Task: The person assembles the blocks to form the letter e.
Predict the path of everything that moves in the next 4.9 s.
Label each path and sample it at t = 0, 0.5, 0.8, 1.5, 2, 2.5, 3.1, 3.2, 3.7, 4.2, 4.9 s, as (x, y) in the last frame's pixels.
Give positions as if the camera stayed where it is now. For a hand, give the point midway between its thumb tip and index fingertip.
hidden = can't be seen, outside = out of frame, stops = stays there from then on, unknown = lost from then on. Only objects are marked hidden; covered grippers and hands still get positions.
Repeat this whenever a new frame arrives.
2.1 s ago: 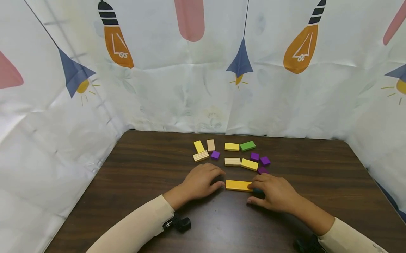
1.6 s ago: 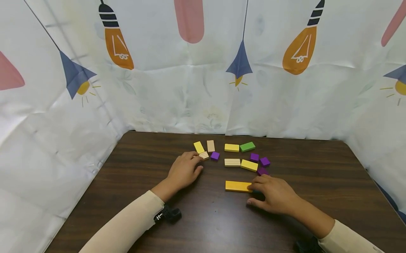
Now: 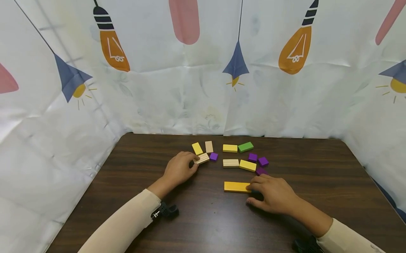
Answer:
striped wooden block: (202, 159) (212, 165) (214, 167) stops
left hand: (188, 164) (198, 169) (200, 172) (203, 175) (204, 175) (204, 176) (205, 176) (205, 176) (202, 167) (193, 157) (189, 152)

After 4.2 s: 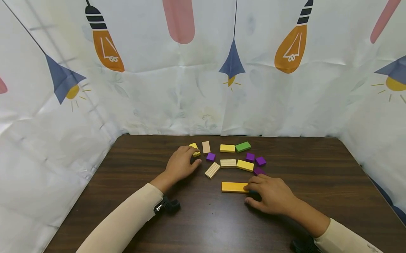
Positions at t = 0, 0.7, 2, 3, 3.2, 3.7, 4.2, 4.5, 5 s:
yellow rectangular block: (195, 149) (195, 149) (198, 161) (200, 177) (199, 180) (202, 186) (205, 187) stops
left hand: (190, 157) (186, 153) (188, 164) (189, 181) (189, 184) (192, 191) (194, 193) stops

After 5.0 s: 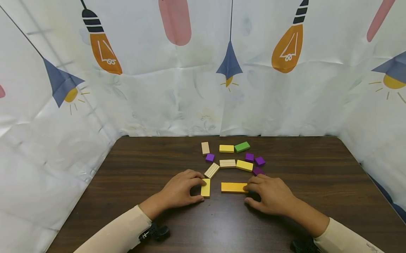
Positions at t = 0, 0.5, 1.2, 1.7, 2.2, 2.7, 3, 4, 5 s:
small purple square block: (210, 157) (210, 157) (210, 157) (210, 157) (211, 158) (210, 158) (207, 160) (203, 162) (214, 179)
left hand: (196, 194) (196, 193) (194, 184) (195, 167) (199, 163) (198, 163) (196, 164) (192, 165) (203, 181)

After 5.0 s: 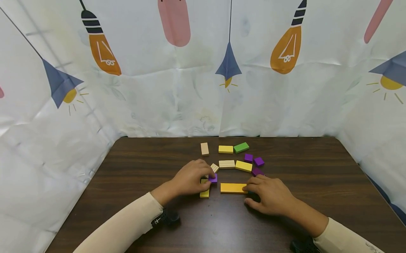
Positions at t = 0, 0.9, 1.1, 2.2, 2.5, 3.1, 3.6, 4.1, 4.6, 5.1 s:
small purple square block: (213, 179) (215, 187) stops
left hand: (203, 182) (205, 190) (205, 191) (212, 189) (216, 188) (210, 177) (198, 157) (195, 152) stops

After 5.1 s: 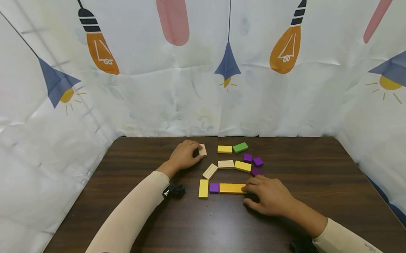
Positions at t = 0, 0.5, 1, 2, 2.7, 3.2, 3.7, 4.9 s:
plain pale wooden block: (202, 150) (199, 154) (202, 162) (204, 184) (206, 199) (206, 206) stops
left hand: (192, 153) (189, 158) (191, 167) (192, 191) (194, 205) (194, 215) stops

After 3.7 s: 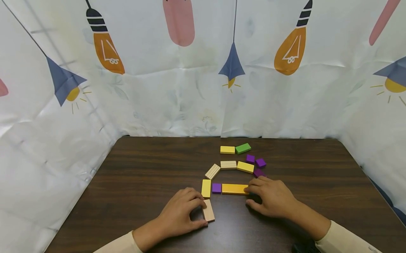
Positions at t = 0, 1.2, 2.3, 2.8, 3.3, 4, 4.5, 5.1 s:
left hand: (197, 219) (198, 216) (218, 186) (220, 187) (219, 188) (220, 190) stops

